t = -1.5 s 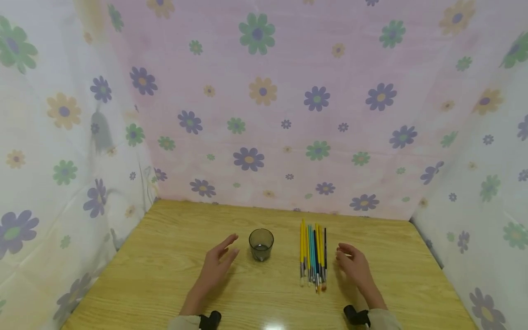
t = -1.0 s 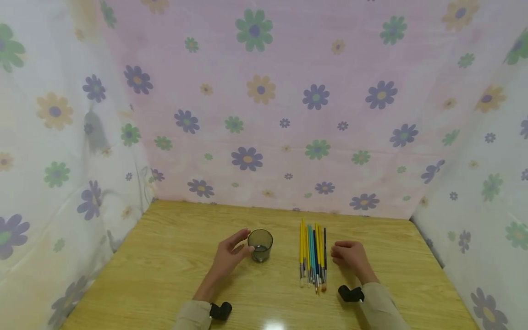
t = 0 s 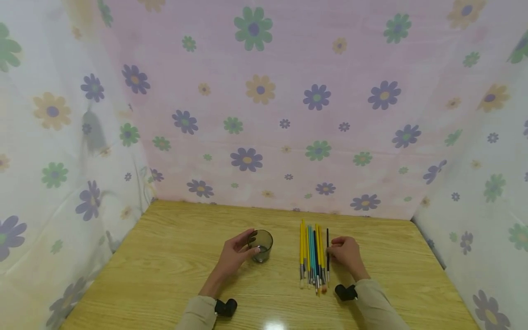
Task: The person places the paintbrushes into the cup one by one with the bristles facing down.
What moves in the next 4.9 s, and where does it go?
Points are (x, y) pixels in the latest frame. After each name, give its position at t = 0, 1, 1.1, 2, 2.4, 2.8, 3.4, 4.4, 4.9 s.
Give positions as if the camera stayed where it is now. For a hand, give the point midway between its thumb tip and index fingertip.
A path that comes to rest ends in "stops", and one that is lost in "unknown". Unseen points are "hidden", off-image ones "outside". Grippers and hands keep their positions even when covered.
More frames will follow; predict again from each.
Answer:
thin dark purple paintbrush: (328, 254) (332, 256) (332, 256) (336, 254) (334, 249) (322, 244) (303, 229) (287, 218) (280, 222)
right hand: (324, 246) (326, 249) (326, 249) (331, 246) (329, 242) (318, 235) (299, 224) (284, 215) (275, 220)

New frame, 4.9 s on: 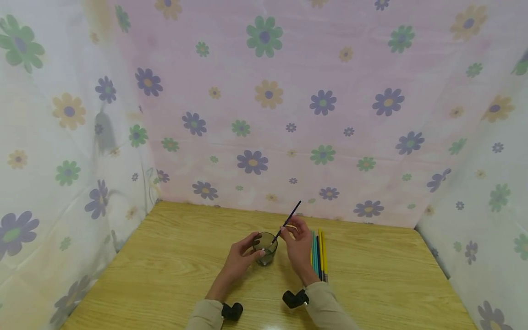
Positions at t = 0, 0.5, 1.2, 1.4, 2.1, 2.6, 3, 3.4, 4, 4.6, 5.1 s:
right hand: (279, 223) (275, 224) (276, 228) (277, 231) (313, 247) (330, 252) (325, 252) (323, 253) (324, 256) stops

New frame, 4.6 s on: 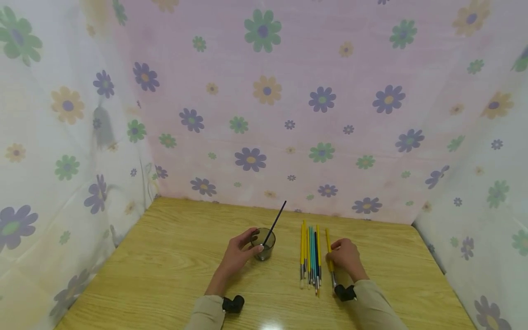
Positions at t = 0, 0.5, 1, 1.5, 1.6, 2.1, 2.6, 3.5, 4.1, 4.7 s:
wide yellow paintbrush with brown bristles: (331, 261) (332, 261) (335, 260) (328, 259) (326, 258) (309, 250) (301, 235) (291, 221) (284, 222) (280, 224)
right hand: (325, 254) (325, 252) (329, 250) (324, 249) (322, 248) (309, 241) (304, 228) (291, 215) (280, 218) (276, 218)

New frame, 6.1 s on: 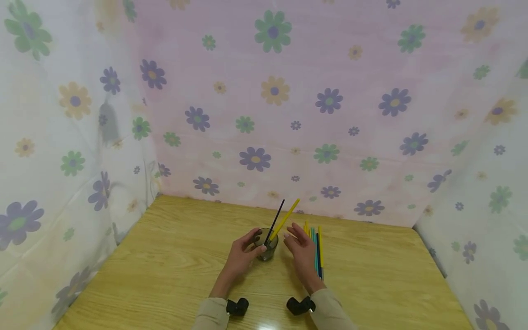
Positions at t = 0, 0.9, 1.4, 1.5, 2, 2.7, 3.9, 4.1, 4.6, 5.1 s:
yellow paintbrush with pale bristles: (321, 258) (321, 258) (321, 258) (321, 258) (324, 260) (327, 261) (327, 257) (323, 253) (313, 242) (305, 218)
right hand: (285, 228) (325, 245) (321, 250) (321, 250) (322, 250) (322, 252) (325, 250) (322, 247) (311, 235) (300, 217)

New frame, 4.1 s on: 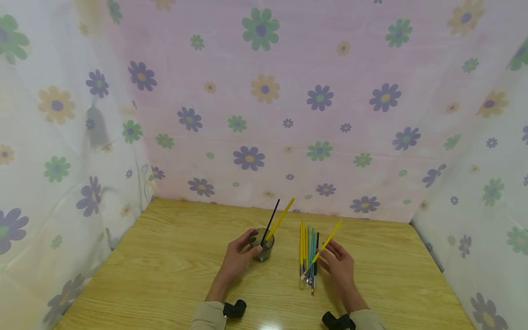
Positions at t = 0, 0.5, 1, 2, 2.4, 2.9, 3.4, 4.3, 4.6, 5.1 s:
yellow paintbrush with pale bristles: (320, 251) (309, 240) (300, 216) (285, 217) (281, 218) (278, 222) stops
right hand: (318, 245) (308, 233) (295, 215) (280, 213) (277, 214) (278, 216) (280, 218) (315, 238) (317, 248) (314, 249)

